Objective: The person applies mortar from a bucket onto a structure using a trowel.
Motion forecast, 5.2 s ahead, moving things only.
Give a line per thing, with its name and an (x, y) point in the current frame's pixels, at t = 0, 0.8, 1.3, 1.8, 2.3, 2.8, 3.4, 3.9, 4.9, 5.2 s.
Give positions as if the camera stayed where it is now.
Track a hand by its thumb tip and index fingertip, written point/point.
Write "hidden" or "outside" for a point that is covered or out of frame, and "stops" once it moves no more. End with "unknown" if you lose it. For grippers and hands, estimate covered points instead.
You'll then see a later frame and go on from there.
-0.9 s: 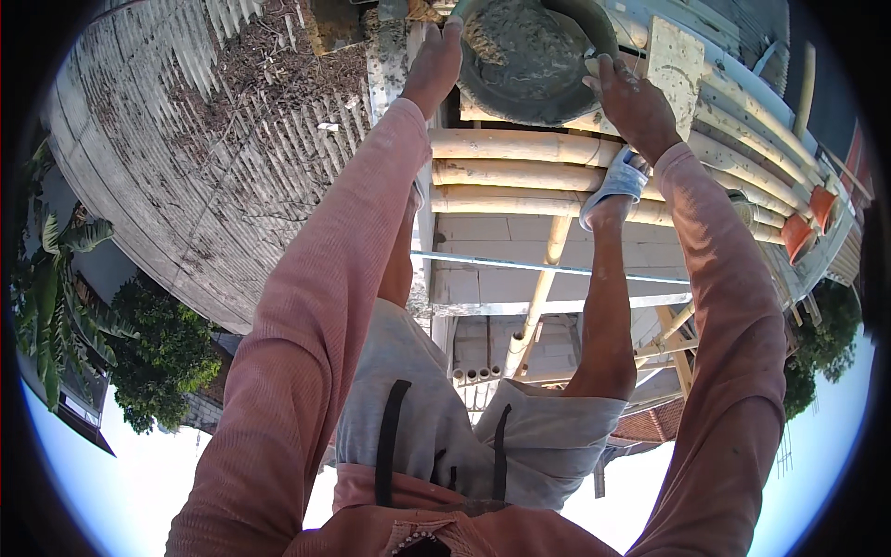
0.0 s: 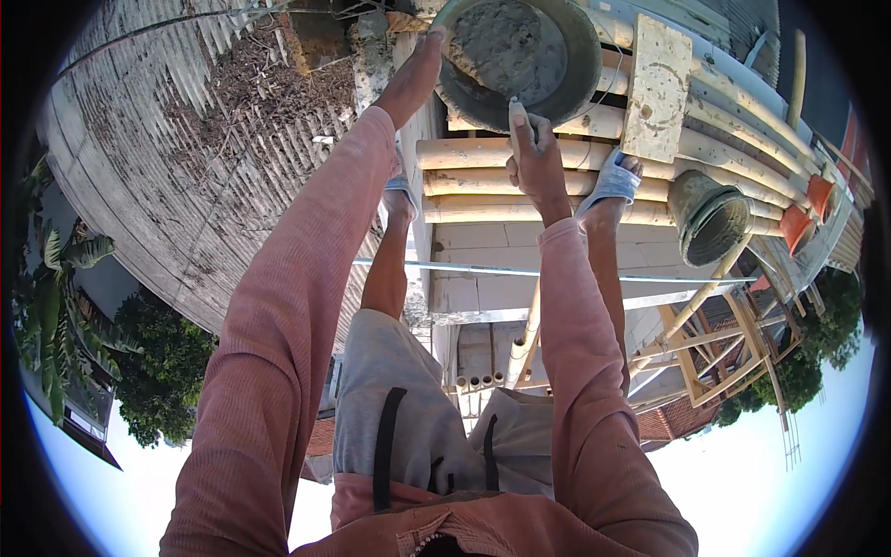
wooden-handled trowel: (512, 92) (541, 113) (367, 129) (356, 88) (615, 87) (560, 61) (512, 92) (512, 93) (460, 169) (359, 97)
left hand: (445, 27)/(429, 28) (394, 304)/(364, 279) (383, 293)/(357, 275) (387, 290)/(358, 272) (439, 98)/(418, 85) (443, 39)/(432, 29) (440, 52)/(428, 37) (435, 54)/(423, 39) (347, 233)/(331, 218) (322, 304)/(306, 292)
right hand: (522, 111)/(518, 117) (556, 165)/(553, 156) (380, 173)/(388, 168) (361, 94)/(359, 107) (642, 140)/(654, 116) (583, 76)/(582, 52) (512, 120)/(528, 116) (523, 124)/(523, 124) (485, 217)/(485, 207) (376, 110)/(377, 115)

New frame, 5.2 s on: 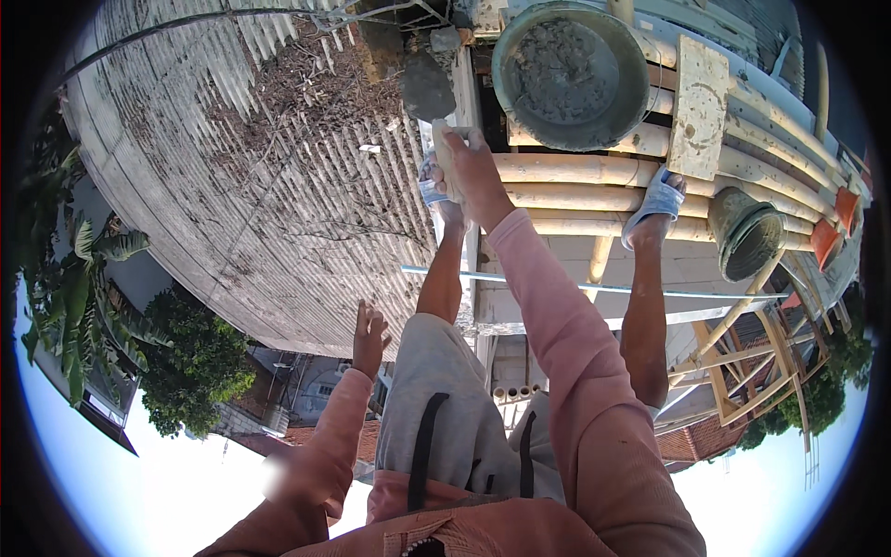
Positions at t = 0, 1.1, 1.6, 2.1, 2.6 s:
green mortar bucket: (571, 77) (576, 82) (555, 66) (598, 79) (570, 74)
wooden-handled trowel: (433, 109) (664, 195) (666, 180) (672, 173) (675, 175)
left hand: (380, 308)/(362, 296) (593, 35)/(589, 6) (514, 85)/(503, 73) (513, 120)/(475, 110) (581, 74)/(561, 67)
right hand: (450, 122)/(449, 127) (650, 248)/(632, 231) (650, 228)/(637, 218) (654, 222)/(647, 220) (657, 222)/(647, 217)

